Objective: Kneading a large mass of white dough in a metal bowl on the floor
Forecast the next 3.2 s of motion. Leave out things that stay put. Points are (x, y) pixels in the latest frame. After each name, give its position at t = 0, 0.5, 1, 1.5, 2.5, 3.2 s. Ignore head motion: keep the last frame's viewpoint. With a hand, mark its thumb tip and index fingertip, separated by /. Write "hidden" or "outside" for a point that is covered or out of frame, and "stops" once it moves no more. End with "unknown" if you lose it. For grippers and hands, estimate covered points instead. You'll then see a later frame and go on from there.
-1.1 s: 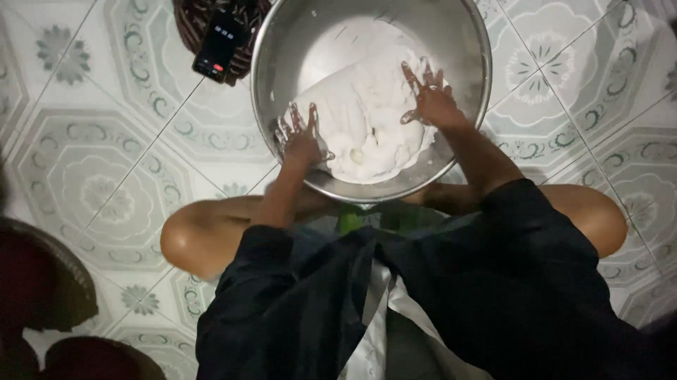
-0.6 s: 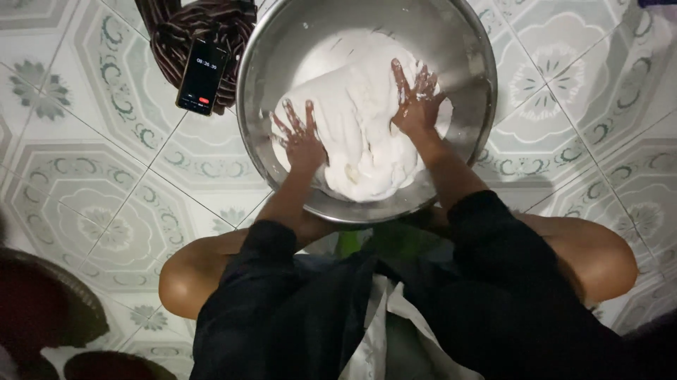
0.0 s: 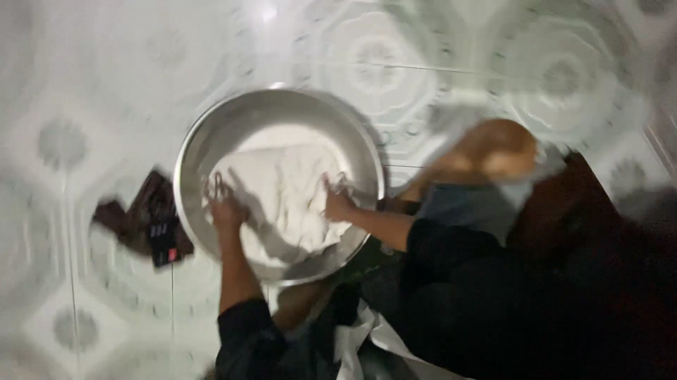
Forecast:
large mass of white dough: (280, 201) (284, 182) (285, 183) (301, 193) (295, 181) (294, 181)
left hand: (241, 198)/(228, 185) (230, 194)/(227, 192) (236, 174)/(237, 171) (264, 217)/(256, 216) (316, 217)/(278, 206) (301, 194)/(245, 191)
right hand: (327, 209)/(300, 195) (222, 140)/(232, 125) (268, 173)/(253, 178) (241, 211)/(242, 211) (310, 190)/(275, 189) (302, 172)/(263, 138)

